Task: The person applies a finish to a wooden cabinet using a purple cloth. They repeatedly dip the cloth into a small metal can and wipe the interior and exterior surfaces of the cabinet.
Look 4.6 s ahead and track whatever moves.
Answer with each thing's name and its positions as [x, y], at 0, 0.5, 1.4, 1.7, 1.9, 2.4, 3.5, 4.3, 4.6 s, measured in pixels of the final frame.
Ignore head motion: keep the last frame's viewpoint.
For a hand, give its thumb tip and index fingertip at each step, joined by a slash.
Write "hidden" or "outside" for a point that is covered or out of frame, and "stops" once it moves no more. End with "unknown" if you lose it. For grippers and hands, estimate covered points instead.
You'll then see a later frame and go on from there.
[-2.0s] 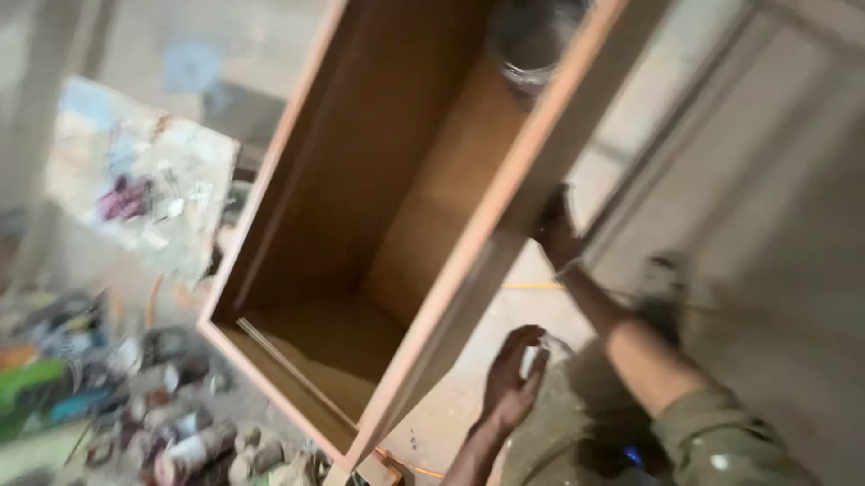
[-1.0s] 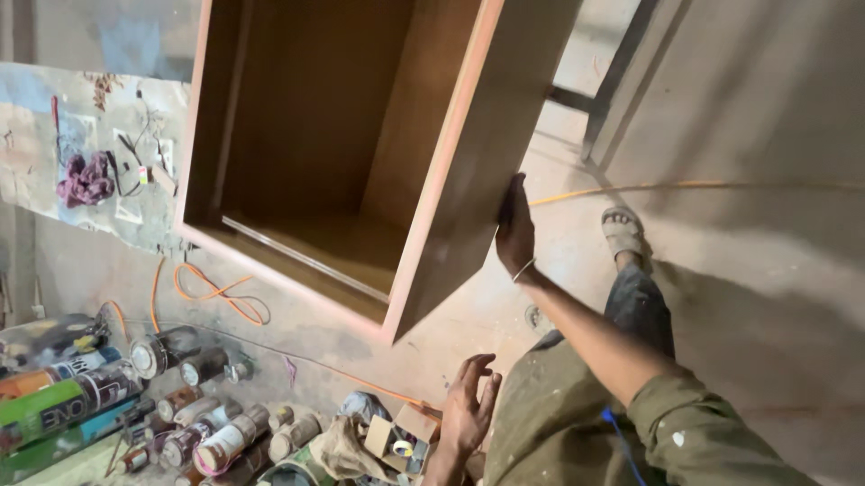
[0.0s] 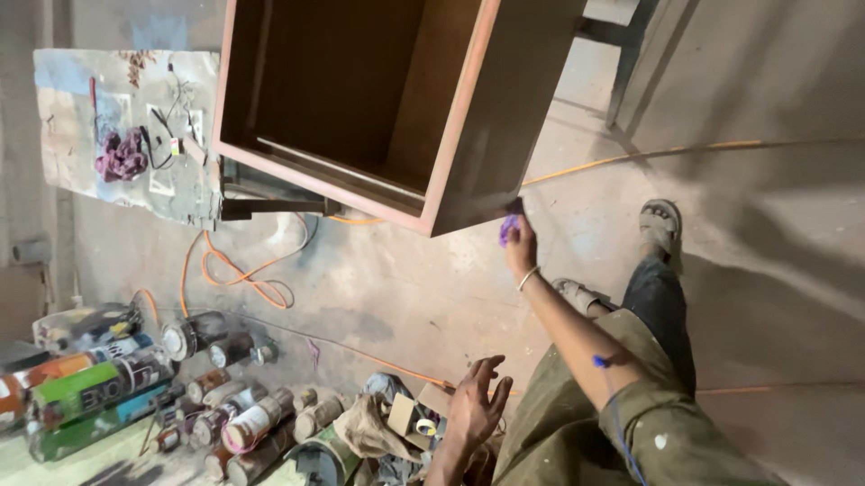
purple striped cloth: [511, 223] [438, 199] [592, 226] [682, 91] outside outside outside outside outside
left hand: [508, 379]/[499, 356] [510, 376]/[503, 356] [551, 314]/[542, 292] [631, 210]/[622, 186] [650, 102]/[648, 77] outside outside outside outside
right hand: [514, 217]/[510, 214] [452, 246]/[443, 213] [604, 201]/[582, 202] [707, 61]/[661, 66] outside outside outside outside outside

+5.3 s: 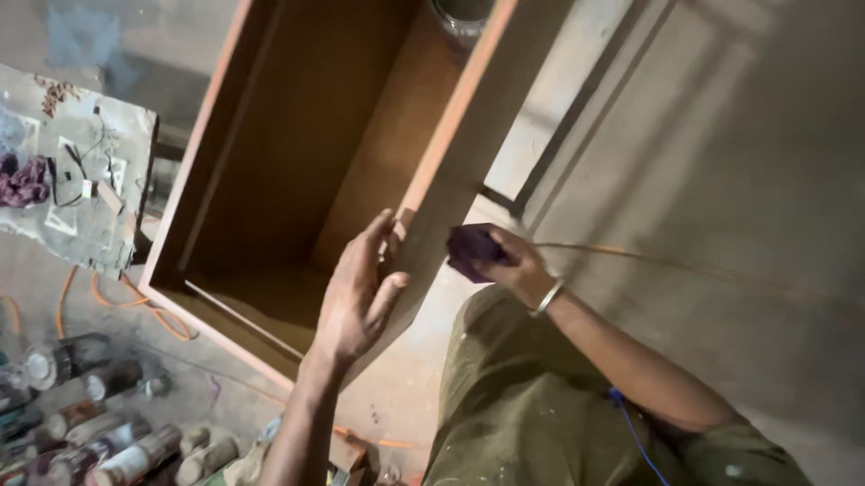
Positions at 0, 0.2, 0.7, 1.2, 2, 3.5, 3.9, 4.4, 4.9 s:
purple striped cloth: [473, 251] [447, 227] [368, 354] [412, 260] [533, 9] outside outside outside outside
left hand: [413, 274]/[386, 215] [393, 320]/[364, 257] [352, 393]/[349, 297] [326, 423]/[344, 330] [522, 115]/[503, 28] outside outside outside outside
right hand: [480, 263]/[470, 230] [454, 244]/[450, 216] [363, 377]/[359, 358] [415, 260]/[408, 243] [532, 39]/outside outside outside outside outside

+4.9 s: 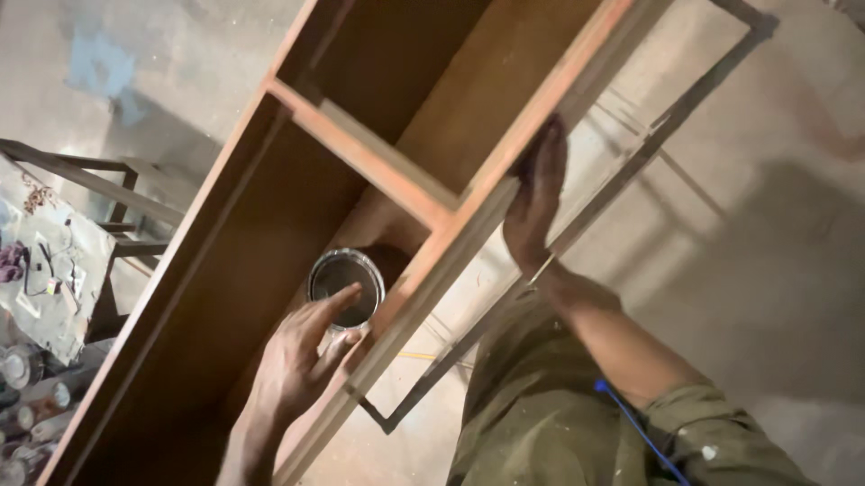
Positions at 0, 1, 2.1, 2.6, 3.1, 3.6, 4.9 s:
purple striped cloth: [538, 149] outside outside [274, 479] [478, 218] outside [563, 67]
left hand: [357, 332]/[349, 288] outside outside outside/[250, 468] [372, 355]/[377, 305] [612, 104]/[619, 7] [451, 155]/[421, 129]
right hand: [531, 169]/[552, 128] outside outside [278, 485]/[272, 478] [477, 227]/[499, 192] outside [589, 68]/[533, 63]

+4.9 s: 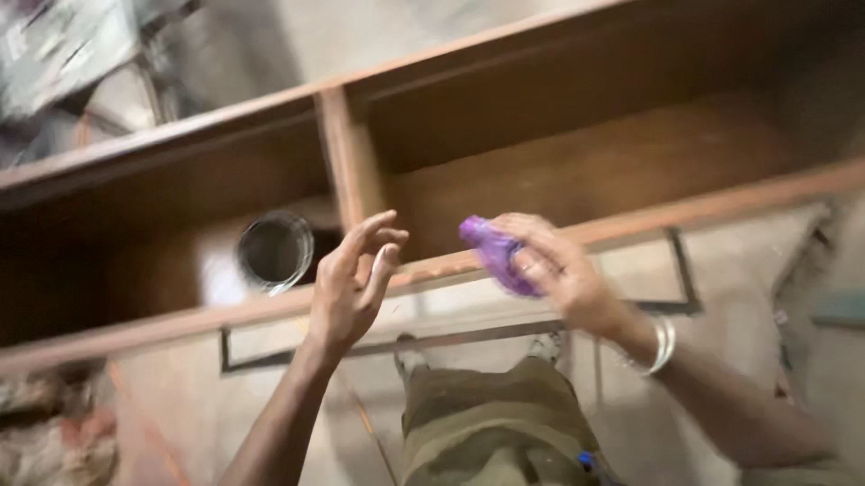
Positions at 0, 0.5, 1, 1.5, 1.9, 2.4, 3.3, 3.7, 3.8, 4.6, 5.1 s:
purple striped cloth: [500, 254] [277, 246] [330, 257] [350, 232] [314, 228] [310, 237] [234, 273] [212, 443] [200, 431] [86, 370] [194, 334]
left hand: [391, 249]/[388, 215] [121, 306]/[111, 278] [115, 298]/[105, 267] [97, 330]/[83, 298] [47, 373]/[29, 341] outside outside outside outside [1, 416]/[28, 409] outside/[6, 406]
right hand: [513, 268]/[487, 235] [285, 254]/[281, 245] [319, 249]/[317, 242] [332, 230]/[348, 214] [302, 221]/[299, 229] [306, 244]/[315, 234] [230, 277]/[231, 240] [221, 435]/[227, 420] [211, 426]/[219, 408] [87, 373]/[99, 370] [191, 343]/[203, 337]

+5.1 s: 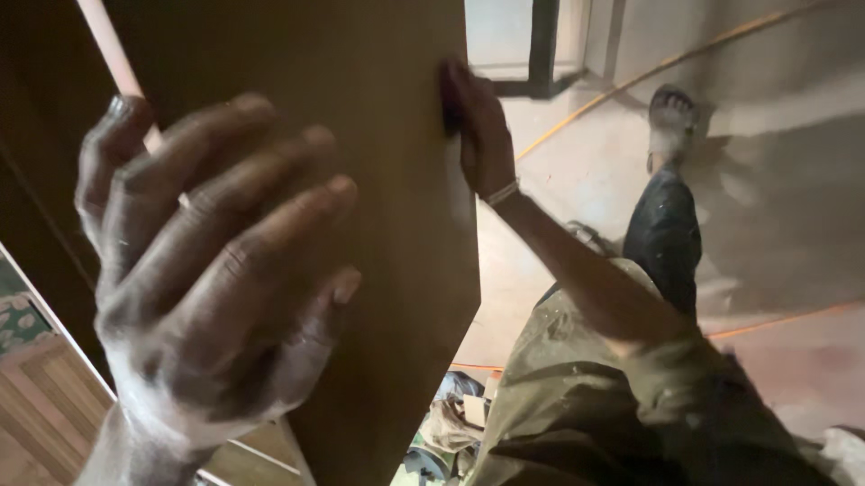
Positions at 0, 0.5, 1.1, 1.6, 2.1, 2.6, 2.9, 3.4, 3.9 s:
purple striped cloth: [451, 94] outside outside outside outside outside outside outside [465, 298]
left hand: [348, 249]/[328, 178] outside unknown
right hand: [471, 114]/[458, 71] outside outside outside outside outside outside [475, 26]/outside [477, 318]/[466, 293]

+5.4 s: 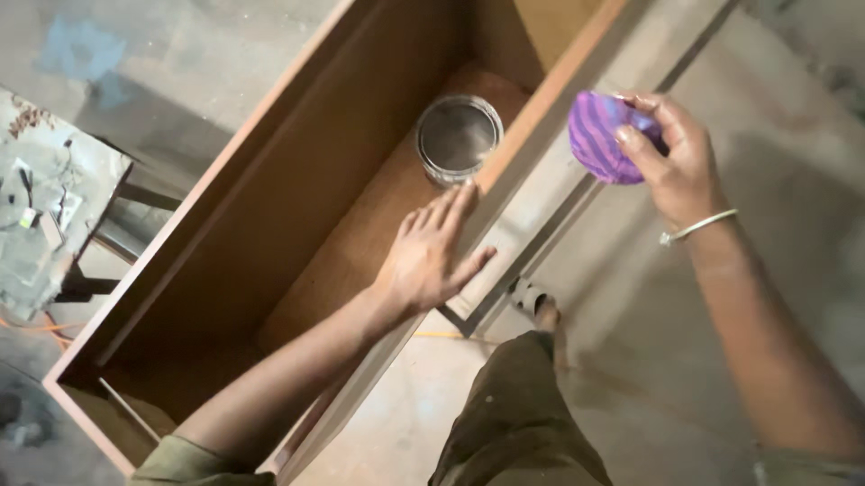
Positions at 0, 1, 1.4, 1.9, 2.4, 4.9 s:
purple striped cloth: [608, 138] [477, 147] [502, 105] [465, 45] [447, 69] [492, 221]
left hand: [489, 255]/[464, 183] [492, 252]/[457, 190] [485, 242]/[432, 182] [474, 230]/[428, 194] [485, 241]/[459, 204] unknown
right hand: [617, 139]/[614, 109] [475, 138]/[466, 146] [484, 108]/[492, 103] [455, 33]/[435, 45] [447, 72]/[445, 63] [497, 229]/[507, 204]

